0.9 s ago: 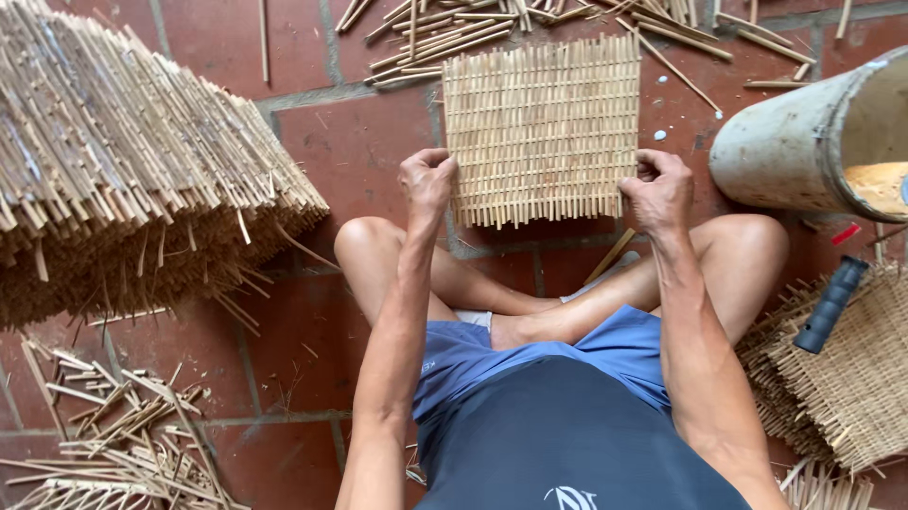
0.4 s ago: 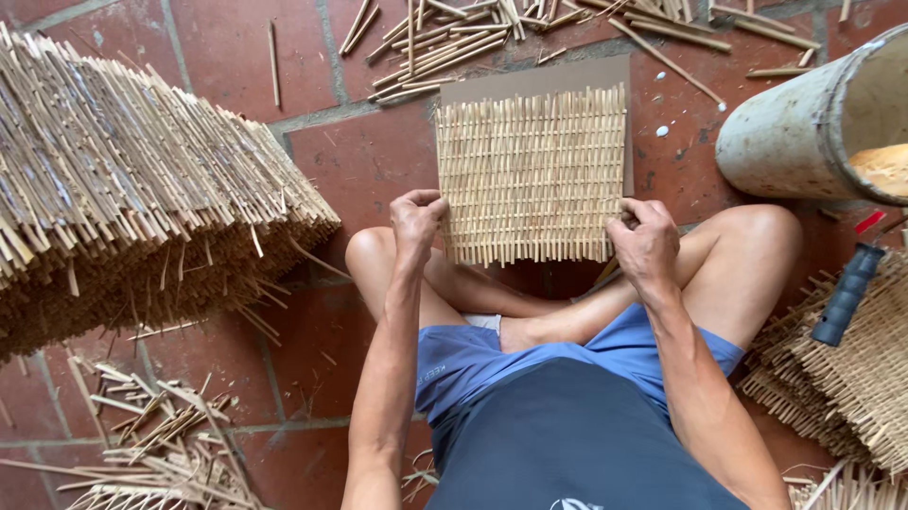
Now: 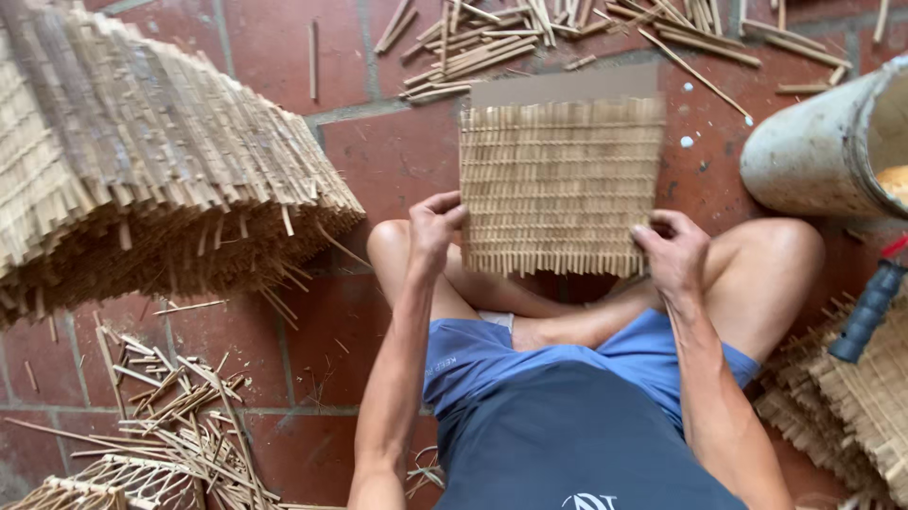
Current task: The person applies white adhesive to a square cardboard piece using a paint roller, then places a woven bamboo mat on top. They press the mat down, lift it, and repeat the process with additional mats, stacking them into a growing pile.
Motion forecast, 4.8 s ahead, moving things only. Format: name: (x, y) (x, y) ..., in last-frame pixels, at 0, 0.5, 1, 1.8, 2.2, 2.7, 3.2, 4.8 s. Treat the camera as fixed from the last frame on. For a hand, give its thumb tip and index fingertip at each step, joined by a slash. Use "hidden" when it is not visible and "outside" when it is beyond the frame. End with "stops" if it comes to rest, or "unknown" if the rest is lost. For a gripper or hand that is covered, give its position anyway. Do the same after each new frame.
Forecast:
woven bamboo mat: (559, 186) (566, 165) (592, 119) (571, 134) (508, 168) (444, 182) outside (36, 179)
left hand: (465, 202)/(467, 189) (424, 217)/(415, 189) (419, 168)/(407, 124) (379, 179)/(369, 156) (334, 270)/(321, 258) (272, 304)/(260, 295) unknown
right hand: (637, 228)/(648, 216) (678, 210)/(694, 191) (733, 169)/(755, 125) (700, 212)/(739, 168) (642, 215)/(677, 184) (575, 198)/(588, 168) outside (873, 273)/outside

